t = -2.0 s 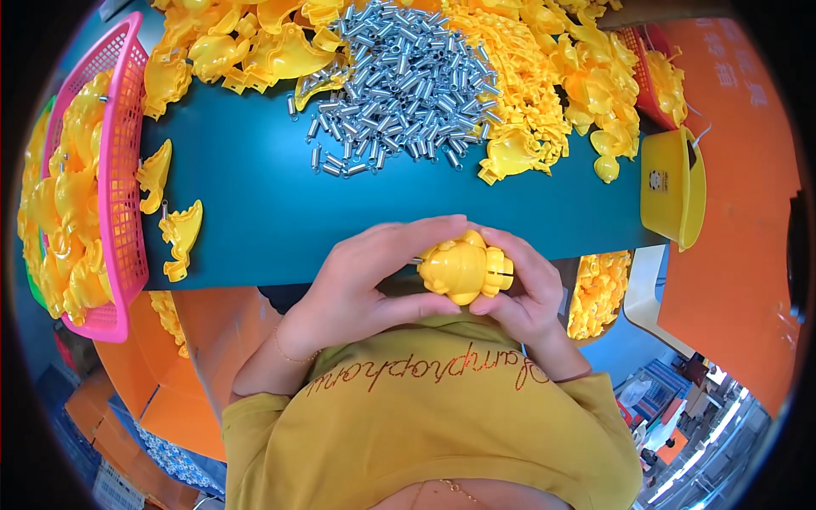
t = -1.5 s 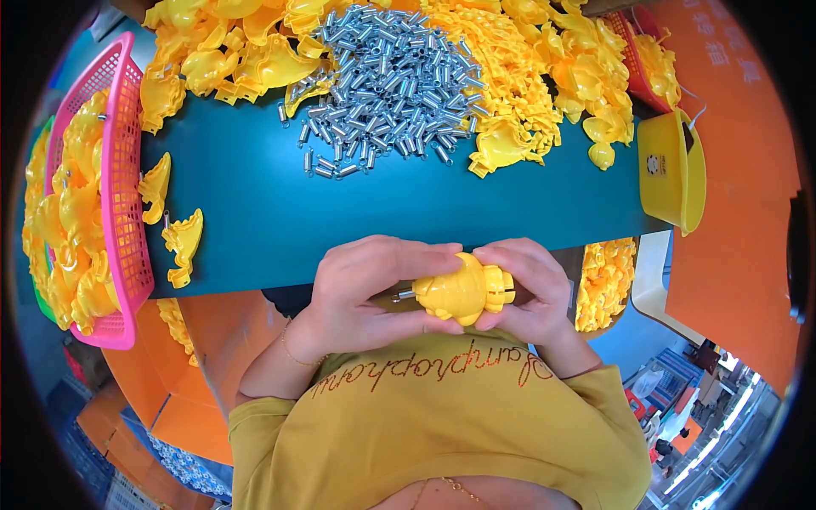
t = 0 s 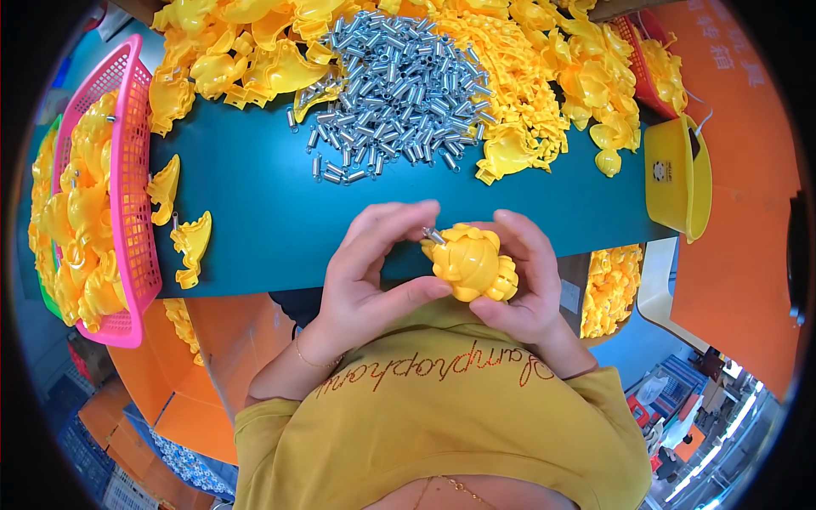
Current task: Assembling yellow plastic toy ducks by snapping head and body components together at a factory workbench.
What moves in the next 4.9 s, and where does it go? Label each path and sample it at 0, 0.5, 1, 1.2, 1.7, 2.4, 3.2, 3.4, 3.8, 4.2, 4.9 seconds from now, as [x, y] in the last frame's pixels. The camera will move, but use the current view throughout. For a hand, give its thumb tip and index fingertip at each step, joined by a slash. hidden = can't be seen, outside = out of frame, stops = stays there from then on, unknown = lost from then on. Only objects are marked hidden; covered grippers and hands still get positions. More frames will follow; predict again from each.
yellow toy shell with metal spring: [465, 264] [474, 284] [490, 257] [461, 242] [448, 265] [448, 265] [448, 260] [448, 255] [454, 253] [446, 249] [441, 248]
left hand: [440, 288]/[435, 217] [435, 292]/[437, 269] [462, 300]/[444, 216] [464, 298]/[451, 209] [434, 295]/[450, 227] [443, 296]/[458, 221] [446, 295]/[453, 213] [454, 297]/[454, 212] [465, 290]/[446, 214] [455, 283]/[441, 210] [446, 270]/[439, 205]
right hand: [462, 317]/[483, 222] [449, 323]/[463, 244] [446, 290]/[505, 241] [444, 301]/[477, 258] [461, 271]/[464, 222] [466, 252]/[463, 222] [458, 240]/[461, 215] [464, 222]/[465, 201] [484, 238]/[469, 209] [473, 277]/[467, 213] [453, 317]/[462, 217]

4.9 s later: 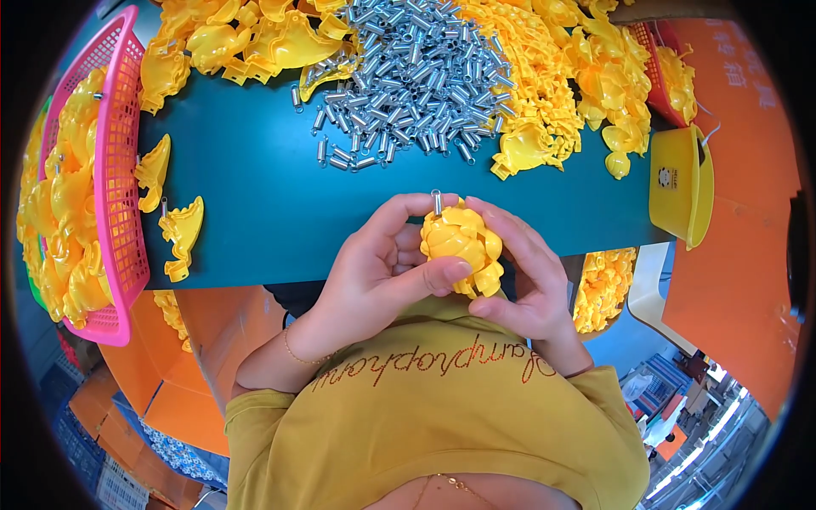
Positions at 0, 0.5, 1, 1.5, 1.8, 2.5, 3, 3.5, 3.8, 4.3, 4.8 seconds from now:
yellow toy shell with metal spring: [454, 244] [460, 245] [482, 242] [480, 251] [491, 253] [492, 227] [470, 238] [464, 251] [463, 253] [448, 261] [446, 261]
small yellow toy shell piece: hidden hidden hidden hidden hidden [518, 229] [497, 243] [494, 253] [504, 258] [508, 217] [514, 205]
left hand: [460, 268]/[453, 198] [469, 275]/[452, 206] [454, 277]/[430, 192] [453, 283]/[441, 220] [438, 273]/[440, 229] [485, 303]/[454, 180] [458, 270]/[467, 188] [452, 277]/[466, 205] [451, 278]/[469, 202] [454, 313]/[446, 210] [448, 331]/[448, 204]
right hand: [461, 315]/[478, 213] [448, 288]/[491, 220] [462, 289]/[508, 202] [463, 291]/[505, 211] [467, 292]/[517, 231] [470, 256]/[525, 219] [475, 283]/[500, 228] [474, 301]/[494, 250] [479, 303]/[507, 245] [502, 261]/[516, 203] [475, 262]/[462, 228]

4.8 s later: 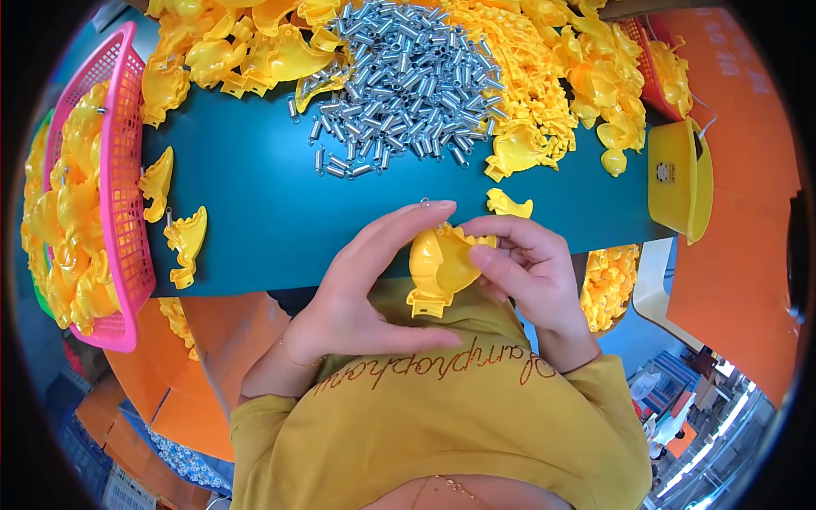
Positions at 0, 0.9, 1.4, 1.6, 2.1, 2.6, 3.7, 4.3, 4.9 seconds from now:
yellow toy shell with metal spring: [441, 264] [438, 280] [445, 273] [427, 254] [444, 244] [440, 253] [440, 248] [439, 248] [448, 245]
small yellow toy shell piece: [509, 205] [509, 205] [509, 205] [500, 222] [509, 251] [469, 254] [464, 247] [460, 247] [469, 237]
left hand: [447, 333]/[441, 208] [444, 338]/[448, 222] [446, 331]/[440, 211] [432, 309]/[415, 196] [443, 289]/[445, 190] [441, 290]/[448, 188] [442, 286]/[442, 192] [440, 284]/[443, 191] [456, 288]/[435, 199]
right hand: [471, 263]/[457, 231] [470, 268]/[456, 250] [479, 258]/[458, 231] [508, 247]/[514, 194] [487, 306]/[510, 223] [459, 318]/[468, 232] [458, 300]/[462, 225] [461, 298]/[459, 230] [443, 276]/[461, 211]

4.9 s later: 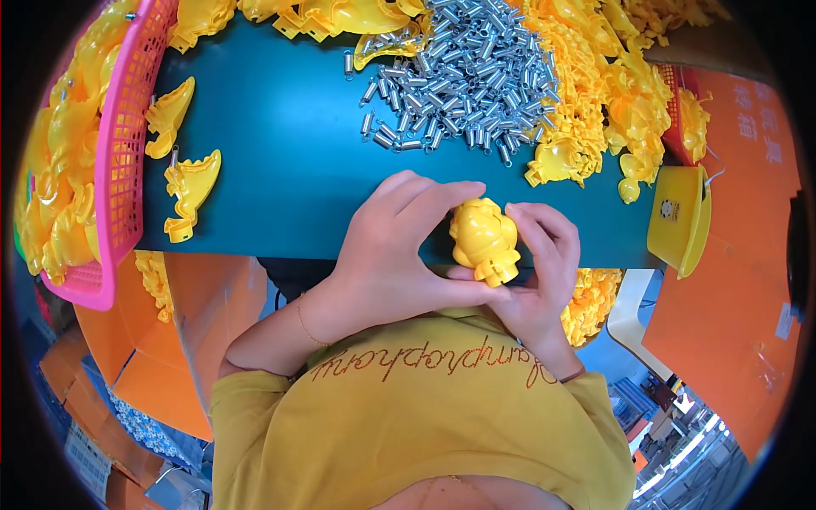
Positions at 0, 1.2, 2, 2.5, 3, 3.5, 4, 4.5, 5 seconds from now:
small yellow toy shell piece: [506, 235] [502, 253] [497, 243] [513, 248] [508, 248] [503, 248] [502, 246] [500, 240] hidden
left hand: [478, 282]/[482, 191] [474, 300]/[479, 182] [470, 284]/[494, 191] [464, 283]/[503, 193] [461, 282]/[500, 193] [464, 279]/[501, 193] [463, 278]/[495, 193] [470, 272]/[489, 190] [500, 286]/[488, 195]
right hand: [464, 269]/[503, 207] [484, 271]/[509, 235] [483, 300]/[502, 239] [491, 295]/[524, 236] [484, 297]/[511, 238] [481, 293]/[501, 234] [489, 296]/[502, 228] [489, 284]/[497, 214] [471, 276]/[526, 208]

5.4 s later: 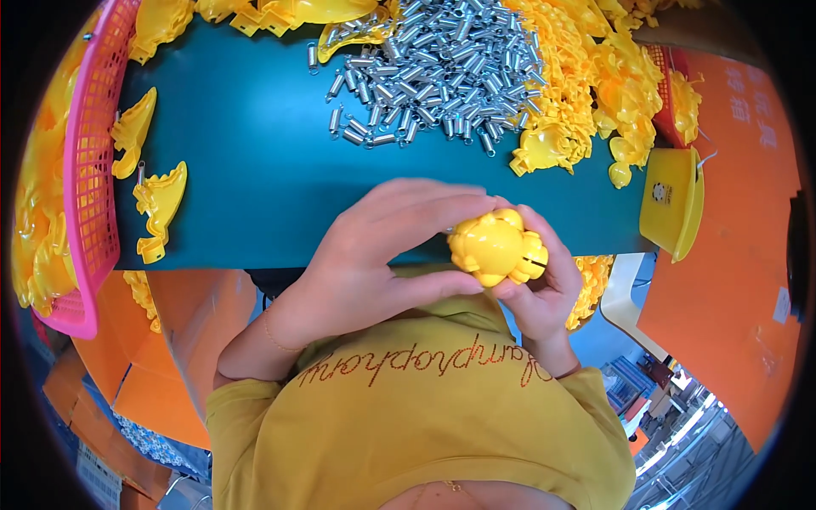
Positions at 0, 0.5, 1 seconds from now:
yellow toy shell with metal spring: [492, 249] [480, 274] [468, 251]
left hand: [468, 283]/[488, 205] [463, 312]/[470, 243] [456, 286]/[466, 220]
right hand: [481, 290]/[513, 203] [480, 309]/[497, 232] [469, 284]/[490, 217]

